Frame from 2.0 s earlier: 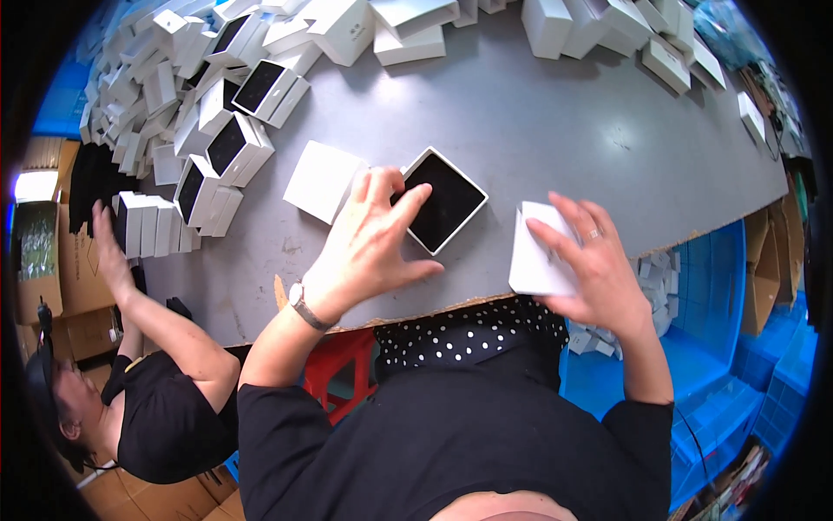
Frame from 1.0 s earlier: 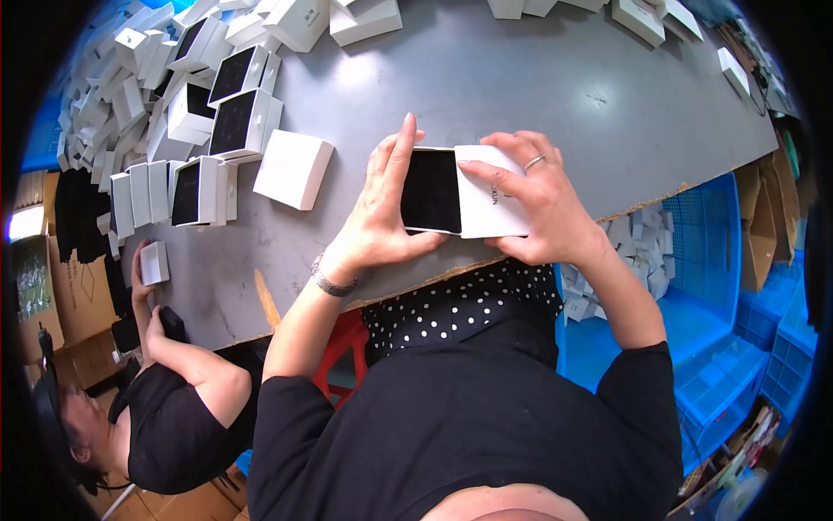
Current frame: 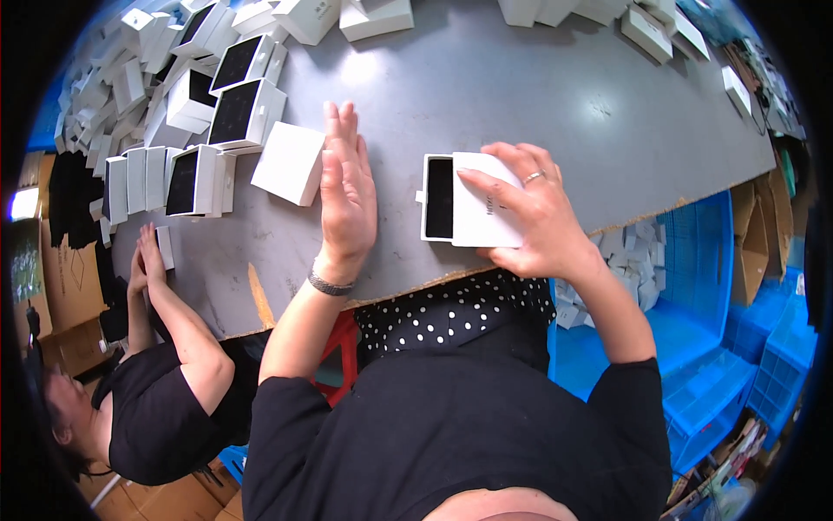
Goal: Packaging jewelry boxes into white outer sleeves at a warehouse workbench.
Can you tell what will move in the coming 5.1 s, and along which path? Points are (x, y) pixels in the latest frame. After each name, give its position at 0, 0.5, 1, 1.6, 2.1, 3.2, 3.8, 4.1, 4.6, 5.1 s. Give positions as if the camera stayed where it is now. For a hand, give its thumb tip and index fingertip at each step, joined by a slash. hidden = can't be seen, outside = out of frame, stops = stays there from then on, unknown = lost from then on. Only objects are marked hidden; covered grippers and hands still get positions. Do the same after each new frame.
white box sleeve: (488, 201) (624, 223) (624, 223) (624, 223) (624, 223) (624, 223) (624, 223) (624, 223) hidden hidden
white tray with black insert: (289, 163) (298, 163) (315, 183) (323, 168) (353, 139) (397, 208) hidden hidden hidden hidden
white box sleeve: hidden hidden (411, 21) (559, 103) (480, 232) (464, 197) (438, 212) (614, 188) hidden hidden
white box sleeve: hidden hidden (375, 78) (375, 78) (478, 103) (542, 77) (542, 77) (542, 77) (522, 174) (520, 143)
white tray with black insert: (236, 113) (236, 113) (236, 113) (236, 113) (236, 113) (236, 113) (236, 113) (230, 115) (326, 154) (376, 171)
white tray with black insert: (272, 117) (272, 117) (272, 117) (272, 117) (272, 117) (272, 117) (272, 117) (272, 117) (363, 171) (370, 171)
left hand: (372, 156)/(369, 101) (331, 187)/(286, 143) (290, 181)/(263, 154) (355, 192)/(316, 137) (376, 214)/(306, 148) (392, 247)/(405, 191) (441, 224)/(397, 114) (279, 135)/(233, 105) (310, 195)/(310, 194) (393, 219)/(366, 185)
right hand: (489, 239)/(459, 169) (518, 152)/(511, 89) (448, 5)/(424, 0) (569, 93)/(551, 79) (481, 172)/(474, 143) (478, 230)/(441, 177) (454, 257)/(411, 209) (595, 208)/(607, 154) (535, 196)/(520, 127) (532, 189)/(510, 126)

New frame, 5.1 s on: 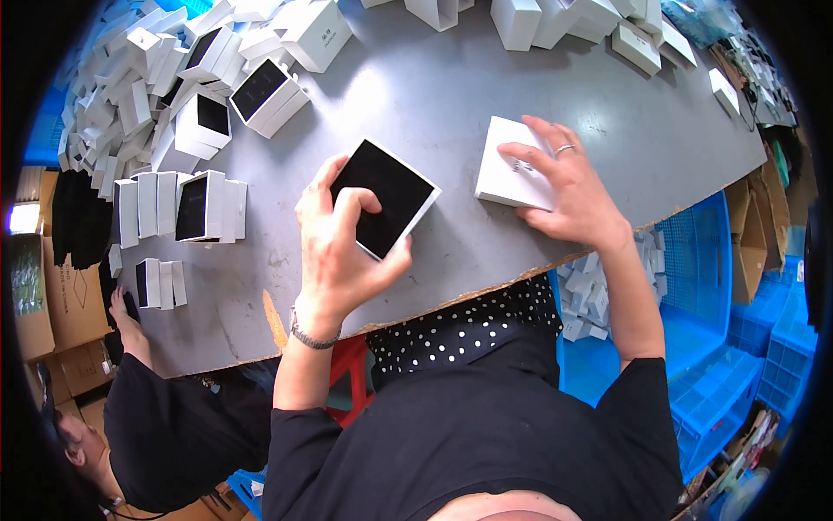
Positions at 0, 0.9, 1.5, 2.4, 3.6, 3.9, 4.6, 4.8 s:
white box sleeve: (517, 164) (546, 255) (601, 220) hidden hidden hidden hidden hidden
white tray with black insert: (383, 198) (492, 265) hidden hidden hidden hidden hidden hidden
white tray with black insert: (376, 198) (388, 198) (388, 198) (328, 229) (401, 230) (419, 247) hidden hidden
white box sleeve: (515, 22) (515, 22) (515, 22) (515, 22) (470, 212) (469, 229) (500, 218) (577, 199)
left hand: (401, 243)/(375, 211) (473, 298)/(497, 261) (444, 242)/(414, 171) (369, 256)/(345, 213) (405, 269)/(388, 201) (413, 284)/(419, 211) (369, 249)/(318, 192) (221, 237)/(164, 230)
right hand: (530, 206)/(506, 148) (551, 289)/(529, 247) (591, 245)/(581, 183) (537, 102)/(545, 57) (486, 245)/(464, 201) (492, 252)/(464, 210) (519, 251)/(489, 188) (464, 40)/outside

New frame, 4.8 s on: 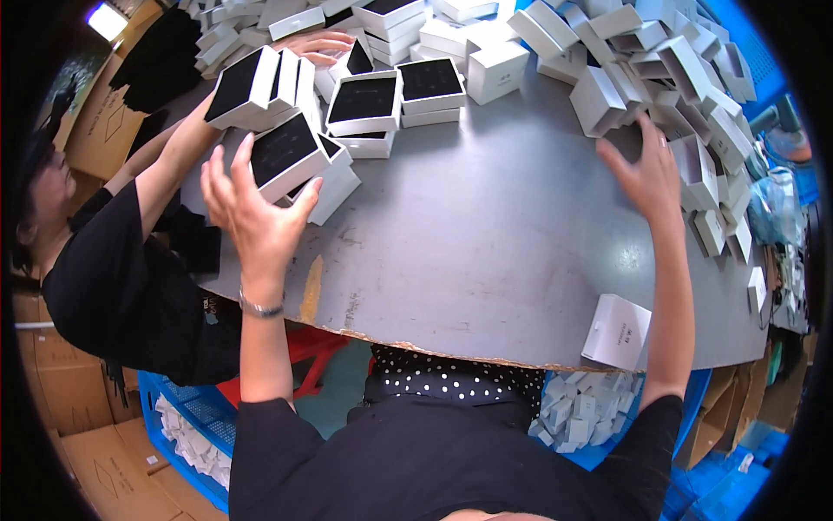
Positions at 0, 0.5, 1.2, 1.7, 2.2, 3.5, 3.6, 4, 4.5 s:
white tray with black insert: (286, 156) (414, 226) (479, 278) (484, 276) hidden hidden hidden hidden hidden
white box sleeve: hidden (564, 221) (533, 282) (522, 284) (518, 288) (658, 335) stops
white box sleeve: (597, 100) (597, 100) (597, 100) (597, 100) (597, 100) (530, 292) (533, 300) (527, 297) (630, 295)
white tray with black insert: (325, 169) (325, 169) (325, 169) (325, 169) (325, 169) (471, 275) (475, 282) (495, 292) hidden
left hand: (315, 185)/(266, 141) (411, 272)/(404, 235) (473, 314)/(482, 273) (495, 307)/(496, 225) (533, 273)/(516, 223) (454, 303)/(456, 239) (458, 310)/(460, 234) (481, 337)/(480, 217) (346, 204)/(317, 154)
right hand: (602, 158)/(640, 123) (547, 250)/(546, 209) (544, 318)/(550, 265) (526, 321)/(529, 248) (517, 324)/(522, 252) (514, 313)/(522, 266) (516, 319)/(521, 272) (509, 322)/(510, 265) (602, 316)/(625, 269)

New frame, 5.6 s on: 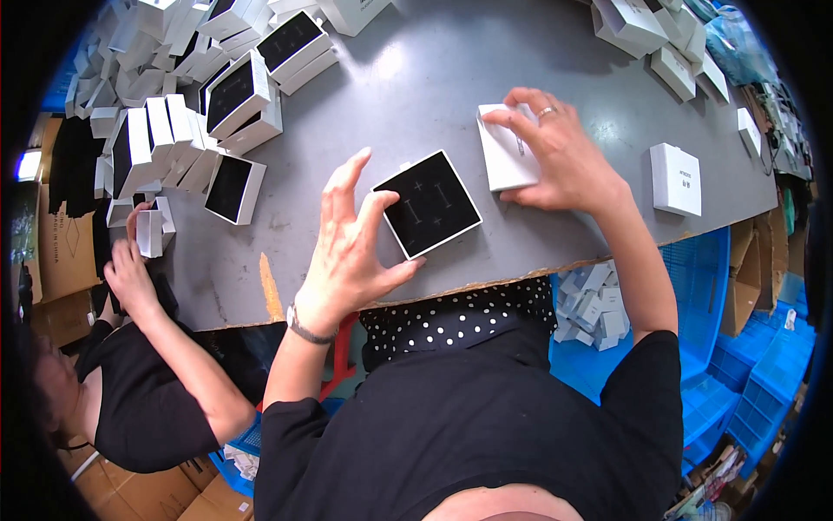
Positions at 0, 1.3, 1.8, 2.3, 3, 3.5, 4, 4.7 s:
white tray with black insert: (428, 204) (454, 212) (455, 207) (456, 208) (459, 207) stops
white box sleeve: (510, 147) (517, 214) (513, 209) (512, 207) (534, 202) (523, 205) stops
left hand: (408, 251)/(389, 186) (444, 252)/(460, 164) (445, 243)/(458, 160) (448, 246)/(458, 159) (463, 268)/(457, 150) (457, 249)/(461, 153) (476, 242)/(465, 153) (472, 221)/(473, 155)
right hand: (513, 188)/(487, 120) (518, 252)/(503, 184) (519, 243)/(497, 170) (524, 241)/(495, 172) (536, 249)/(516, 163) (524, 245)/(505, 169) (524, 246)/(506, 168) (528, 240)/(506, 173)

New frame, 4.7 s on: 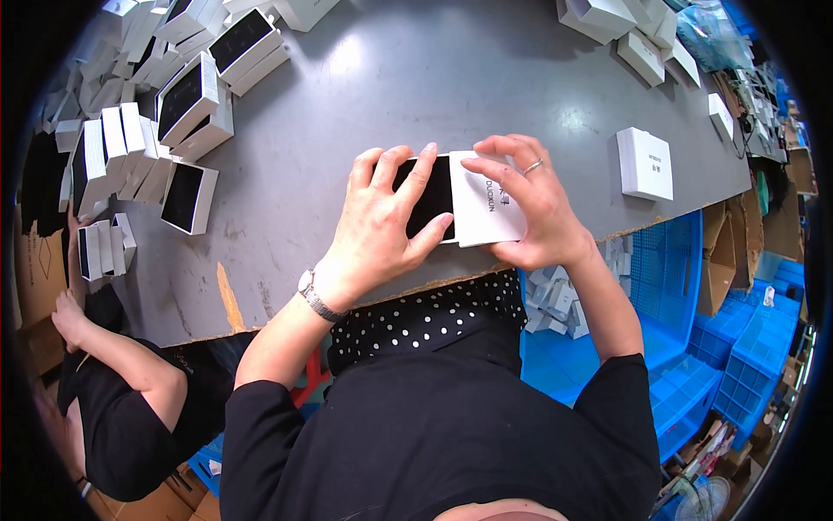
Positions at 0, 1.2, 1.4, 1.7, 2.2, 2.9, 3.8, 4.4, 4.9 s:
white tray with black insert: (424, 199) (414, 189) (381, 177) (396, 186) (433, 217) (433, 223) (439, 231) (432, 221) (410, 228)
white box sleeve: (488, 198) (507, 198) (529, 207) (530, 209) (513, 224) (507, 229) (500, 229) (494, 224) (467, 222)
left hand: (435, 216)/(433, 146) (428, 239)/(414, 133) (399, 232)/(374, 123) (405, 249)/(395, 130) (447, 283)/(452, 162) (430, 270)/(450, 169) (432, 267)/(449, 175) (442, 260)/(445, 163) (360, 182)/(361, 105)
right hand: (494, 233)/(468, 164) (513, 246)/(493, 147) (538, 264)/(527, 145) (541, 269)/(529, 145) (498, 264)/(490, 176) (497, 261)/(484, 165) (494, 260)/(472, 165) (485, 256)/(459, 158) (469, 258)/(443, 160)

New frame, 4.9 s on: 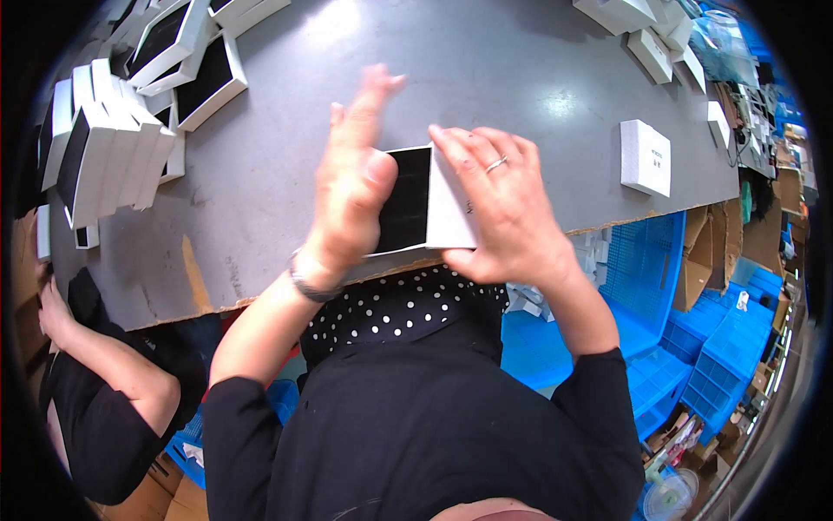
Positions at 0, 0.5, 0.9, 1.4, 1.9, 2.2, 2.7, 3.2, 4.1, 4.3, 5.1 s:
white box sleeve: (452, 198) (405, 203) (670, 231) hidden hidden hidden hidden hidden hidden hidden hidden
white tray with black insert: (81, 163) (81, 163) (82, 176) (331, 148) (380, 170) (388, 165) (395, 180) (384, 178) hidden hidden hidden
white box sleeve: hidden hidden outside (540, 75) (501, 174) (482, 179) (471, 181) (457, 180) (613, 255) hidden hidden
white tray with black insert: hidden hidden hidden (96, 146) (96, 146) (96, 146) (96, 146) (96, 146) (226, 171) (330, 169) (359, 170)
white box sleeve: hidden hidden hidden hidden hidden hidden hidden hidden (505, 18) (487, 139) (449, 172)
left hand: (349, 143)/(355, 58) (353, 134)/(352, 67) (109, 183)/(64, 170) (329, 197)/(333, 126) (375, 237)/(366, 117) (380, 214)/(376, 128) (396, 232)/(407, 148) (403, 182)/(385, 104) (215, 197)/(207, 153) (298, 231)/(320, 172) (360, 218)/(338, 140)
right hand: (459, 236)/(442, 127) (418, 232)/(382, 139) (599, 116)/(629, 77) (546, 116)/(553, 63) (495, 215)/(505, 155) (481, 221)/(483, 167) (482, 216)/(471, 166) (464, 219)/(453, 172) (527, 19)/outside (483, 127)/(466, 63) (451, 211)/(426, 122)

